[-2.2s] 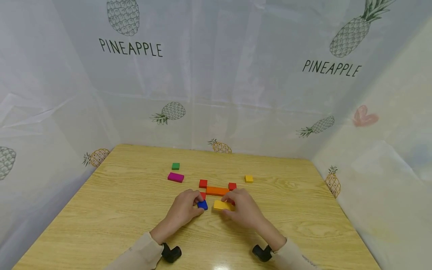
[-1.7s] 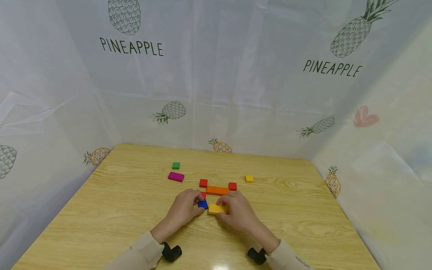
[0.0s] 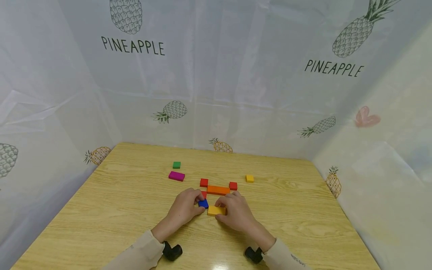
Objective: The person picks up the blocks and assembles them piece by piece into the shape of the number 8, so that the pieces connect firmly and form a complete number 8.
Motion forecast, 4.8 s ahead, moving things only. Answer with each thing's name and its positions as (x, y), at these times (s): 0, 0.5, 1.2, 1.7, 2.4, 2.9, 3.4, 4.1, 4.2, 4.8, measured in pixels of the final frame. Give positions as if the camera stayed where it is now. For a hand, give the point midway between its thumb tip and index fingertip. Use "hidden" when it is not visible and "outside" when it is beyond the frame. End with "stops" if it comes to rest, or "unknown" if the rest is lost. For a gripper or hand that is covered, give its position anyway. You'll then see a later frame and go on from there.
small yellow square block: (250, 178) (250, 178) (250, 178) (250, 178) (250, 178) (250, 178) (249, 178) (247, 178) (246, 177) (236, 177)
right hand: (217, 215) (217, 215) (217, 216) (217, 215) (230, 194) (250, 181) (249, 181) (249, 180) (248, 180) (237, 179)

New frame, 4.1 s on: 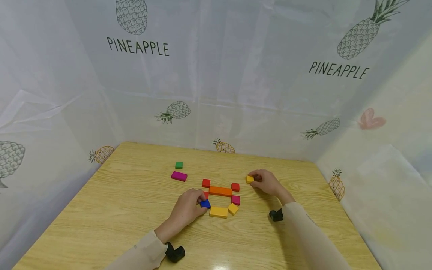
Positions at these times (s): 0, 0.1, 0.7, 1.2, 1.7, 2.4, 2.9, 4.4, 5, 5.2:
small yellow square block: (250, 179) (248, 179) (238, 178) (236, 179) stops
left hand: (206, 210) (206, 210) (206, 210) (206, 210) (206, 209) (206, 209) (206, 209) (205, 204) (189, 178) (185, 172)
right hand: (252, 181) (250, 181) (240, 180) (238, 181) stops

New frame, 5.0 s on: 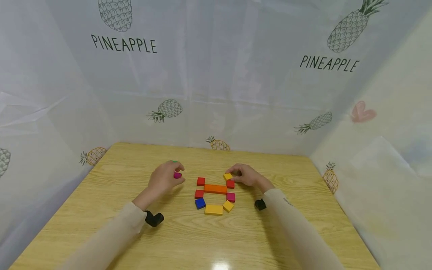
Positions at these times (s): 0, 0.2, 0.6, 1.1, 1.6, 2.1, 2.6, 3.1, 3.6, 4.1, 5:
small green square block: (173, 164) (173, 164) (173, 164) (173, 164) (173, 164) (176, 163) (189, 168) (201, 172) (204, 173) stops
left hand: (183, 177) (178, 171) (173, 165) (174, 165) (174, 166) (177, 166) (190, 169) (201, 175) (205, 177) stops

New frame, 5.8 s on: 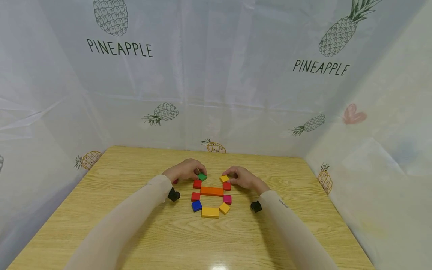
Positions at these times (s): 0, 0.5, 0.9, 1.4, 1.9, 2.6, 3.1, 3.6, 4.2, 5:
left hand: (203, 180) (203, 180) (203, 179) (199, 176) (186, 174) (175, 180) (173, 182) (172, 182) (172, 182) (180, 178)

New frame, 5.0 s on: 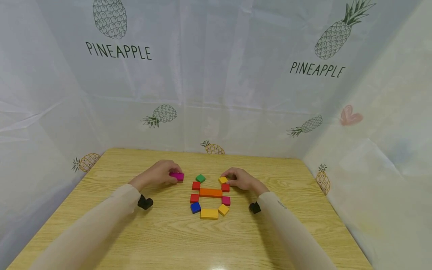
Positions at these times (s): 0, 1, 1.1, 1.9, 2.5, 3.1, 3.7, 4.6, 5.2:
magenta rectangular block: (176, 176) (206, 171) (208, 171) (212, 173) stops
left hand: (178, 180) (210, 175) (212, 175) (215, 177) (216, 180) stops

